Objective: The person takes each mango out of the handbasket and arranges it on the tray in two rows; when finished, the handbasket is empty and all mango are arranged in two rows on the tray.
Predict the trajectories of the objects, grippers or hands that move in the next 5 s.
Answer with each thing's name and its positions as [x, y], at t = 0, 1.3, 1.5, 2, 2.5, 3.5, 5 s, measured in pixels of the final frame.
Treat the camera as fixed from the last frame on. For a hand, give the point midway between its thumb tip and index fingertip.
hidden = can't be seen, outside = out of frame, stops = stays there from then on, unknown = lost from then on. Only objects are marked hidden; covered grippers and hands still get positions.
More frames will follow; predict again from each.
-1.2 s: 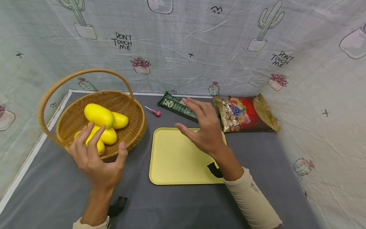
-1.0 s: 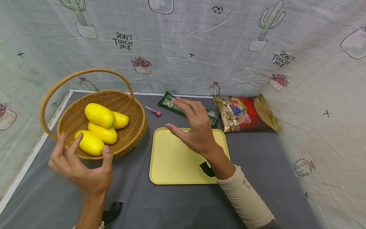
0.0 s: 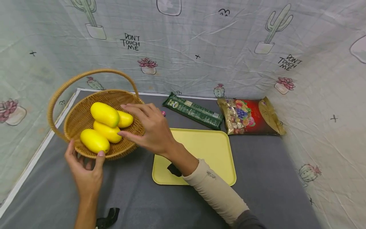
yellow mango: [105, 114] [105, 114] [105, 114] [105, 113] [118, 117] [156, 121] [173, 134]
right hand: [118, 120] [100, 115] [101, 114] [104, 114] [118, 119] [158, 124] [173, 134]

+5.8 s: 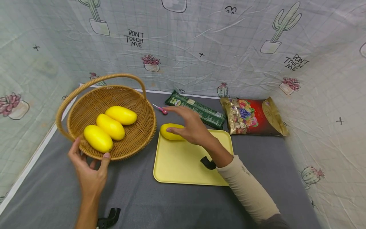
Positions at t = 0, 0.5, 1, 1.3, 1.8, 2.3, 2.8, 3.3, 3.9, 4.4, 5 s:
yellow mango: [98, 139] [98, 139] [98, 139] [98, 139] [98, 139] [98, 140] [102, 138] [113, 130] [134, 126] [156, 123] [184, 125]
right hand: [164, 120] [133, 121] [107, 127] [97, 131] [90, 137] [91, 139] [96, 137] [109, 130] [130, 127] [153, 125] [184, 126]

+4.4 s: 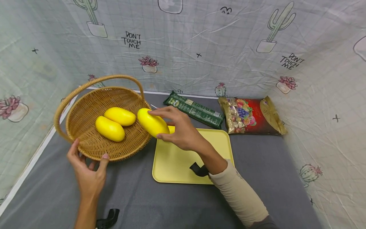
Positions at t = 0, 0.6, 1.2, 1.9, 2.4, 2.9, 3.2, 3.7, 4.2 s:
yellow mango: [153, 123] [182, 125] [205, 132] [206, 138] [208, 137] stops
right hand: [151, 125] [182, 126] [204, 132] [204, 139] [206, 136] [202, 132] [187, 125] [150, 121] [118, 125]

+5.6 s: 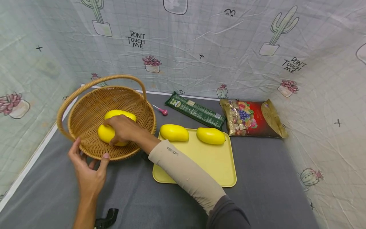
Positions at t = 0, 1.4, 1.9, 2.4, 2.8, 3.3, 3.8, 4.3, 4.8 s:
yellow mango: [113, 135] [114, 128] [135, 130] [159, 139] [171, 147] [172, 159] stops
right hand: [104, 135] [110, 130] [131, 133] [155, 142] [167, 150] [169, 161] [166, 162] [150, 144] [125, 129]

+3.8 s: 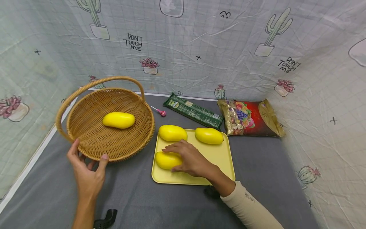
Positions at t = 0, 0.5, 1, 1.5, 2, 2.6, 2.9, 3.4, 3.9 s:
yellow mango: [119, 120] [119, 120] [119, 120] [119, 120] [118, 119] [117, 121] [119, 128] [113, 129] [116, 128]
right hand: [165, 162] [149, 144] [124, 131] [110, 122] [107, 119] [111, 123] [114, 130] [108, 131] [112, 129]

